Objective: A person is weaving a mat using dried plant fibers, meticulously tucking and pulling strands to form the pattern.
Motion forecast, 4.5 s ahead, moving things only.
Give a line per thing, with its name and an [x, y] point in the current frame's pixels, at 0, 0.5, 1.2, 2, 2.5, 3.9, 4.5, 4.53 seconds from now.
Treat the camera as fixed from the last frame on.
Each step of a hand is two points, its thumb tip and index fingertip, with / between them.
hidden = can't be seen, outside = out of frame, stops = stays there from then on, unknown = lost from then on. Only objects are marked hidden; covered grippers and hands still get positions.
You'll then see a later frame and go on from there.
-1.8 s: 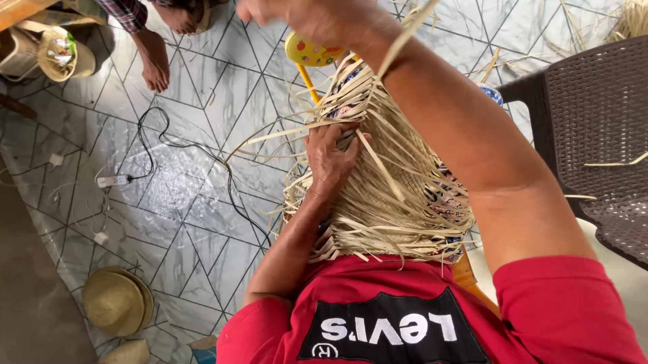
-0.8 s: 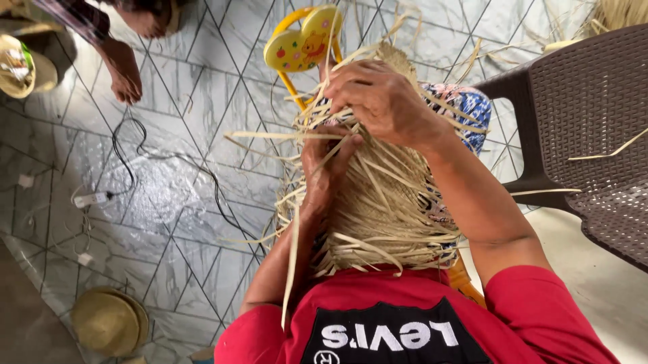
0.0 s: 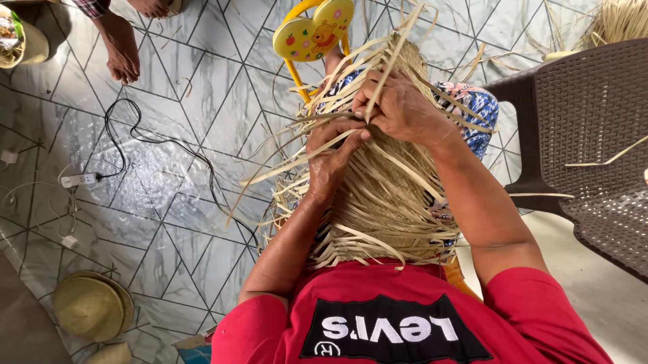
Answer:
woven straw mat with loose strands: [381, 167] [389, 167] [383, 172] [400, 171] [383, 178] [377, 173] stops
left hand: [373, 128]/[365, 121] [330, 102]/[326, 101] [364, 131]/[359, 128] [351, 159]/[325, 147] [354, 190]/[351, 193] [352, 134]/[352, 133] [351, 141]/[353, 136] [351, 141]/[353, 136]
right hand: [352, 114]/[359, 113] [356, 122]/[363, 118] [363, 135]/[375, 129] [341, 246]/[334, 217] [368, 164]/[373, 158] [362, 134]/[370, 141] [354, 117]/[353, 114] [353, 117]/[353, 116]

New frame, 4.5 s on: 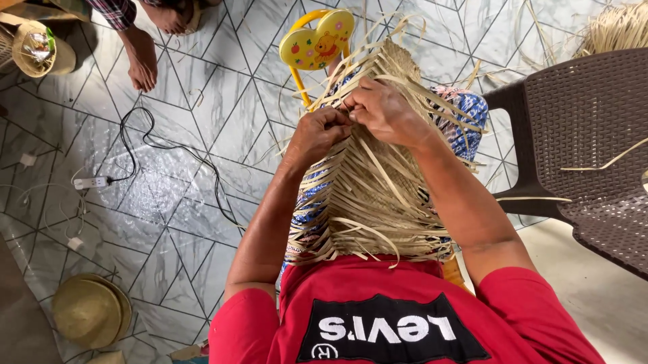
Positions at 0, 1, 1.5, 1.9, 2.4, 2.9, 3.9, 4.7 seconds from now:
woven straw mat with loose strands: [371, 162] [375, 149] [374, 154] [380, 151] [376, 152] [382, 150] [374, 148] [381, 151]
left hand: [350, 132]/[351, 128] [350, 121]/[350, 122] [357, 123]/[356, 124] [353, 118]/[348, 128] [353, 114]/[348, 121] [360, 112]/[354, 119] [332, 116]/[331, 113] [356, 114]/[344, 117]
right hand: [352, 111]/[352, 111] [387, 145]/[385, 142] [364, 141]/[383, 147] [354, 85]/[355, 105] [369, 123]/[373, 117] [573, 72]/[570, 69] [370, 122]/[368, 118] [356, 107]/[362, 104]

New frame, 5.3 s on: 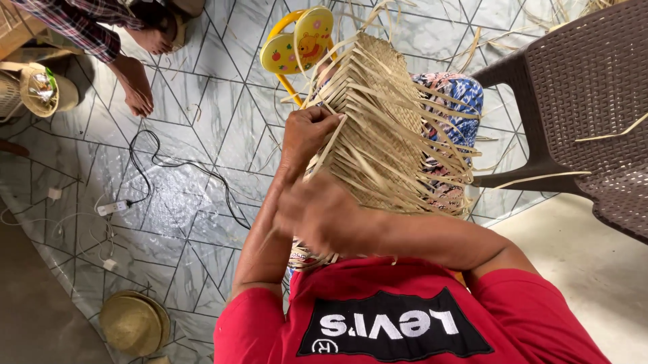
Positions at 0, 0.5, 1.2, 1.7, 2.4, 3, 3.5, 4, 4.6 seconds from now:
woven straw mat with loose strands: [377, 150] [364, 152] [366, 153] [365, 152] [366, 154] [360, 152] [366, 154] stops
left hand: [341, 118]/[335, 126] [275, 152]/[290, 161] [338, 124]/[338, 122] [335, 125]/[336, 123] [333, 128]/[332, 130] [333, 126]/[335, 122] [336, 122]/[337, 122] [339, 121]/[342, 120] [341, 122]/[336, 127]
right hand: [293, 215]/[288, 212] [353, 122]/[350, 117] [356, 125]/[363, 132] [348, 130]/[355, 130] [327, 113]/[333, 109] [344, 143]/[344, 139] [390, 111]/[373, 113] [353, 134]/[374, 135] [338, 111]/[346, 119]

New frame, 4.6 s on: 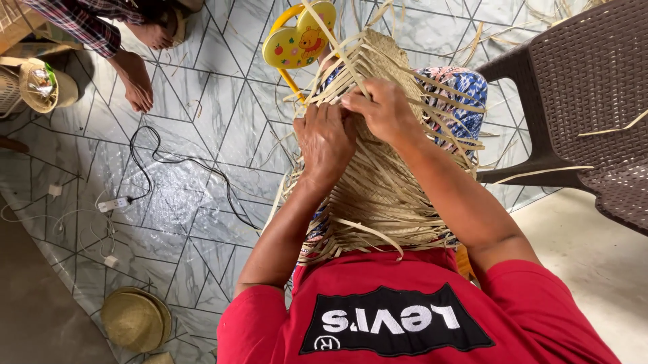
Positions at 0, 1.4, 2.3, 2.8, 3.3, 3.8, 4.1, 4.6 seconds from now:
woven straw mat with loose strands: [371, 150] [384, 158] [370, 150] [364, 151] [365, 151] [367, 149] [365, 149] [375, 151]
left hand: [346, 116]/[341, 121] [337, 113]/[335, 120] [273, 59]/[285, 52] [248, 91]/[256, 96] [332, 119]/[325, 119] [321, 117]/[311, 120] [327, 117]/[315, 119] [353, 118]/[350, 120]

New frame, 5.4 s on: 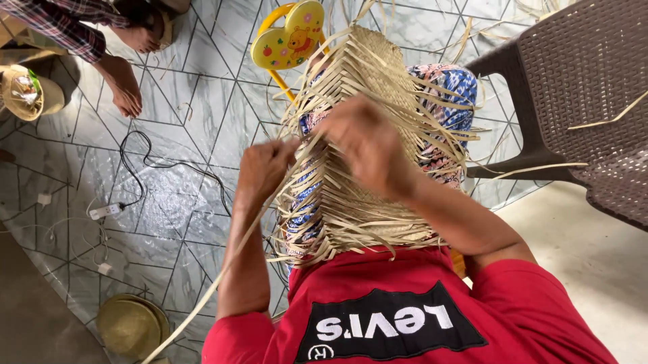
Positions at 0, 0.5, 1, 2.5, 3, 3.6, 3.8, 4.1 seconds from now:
left hand: [304, 145]/[299, 163] [312, 133]/[309, 117] [336, 115]/[334, 114] [332, 117]/[330, 119] [335, 121]/[318, 123] [328, 117]/[327, 116] stops
right hand: [340, 133]/[320, 134] [351, 103]/[341, 103] [364, 100]/[357, 100] [333, 111]/[330, 97] [317, 103]/[322, 95] [321, 92]/[316, 84] [337, 101]/[319, 86] [325, 96]/[315, 88]

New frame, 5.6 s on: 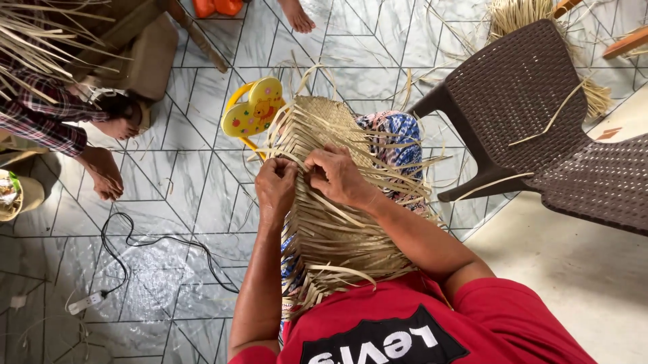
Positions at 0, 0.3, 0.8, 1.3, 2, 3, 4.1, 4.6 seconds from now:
right hand: [311, 176]/[311, 172] [311, 174]/[310, 171] [310, 175]/[310, 172] [401, 162]/[407, 157] [318, 174]/[329, 175] [311, 166]/[320, 158] unknown

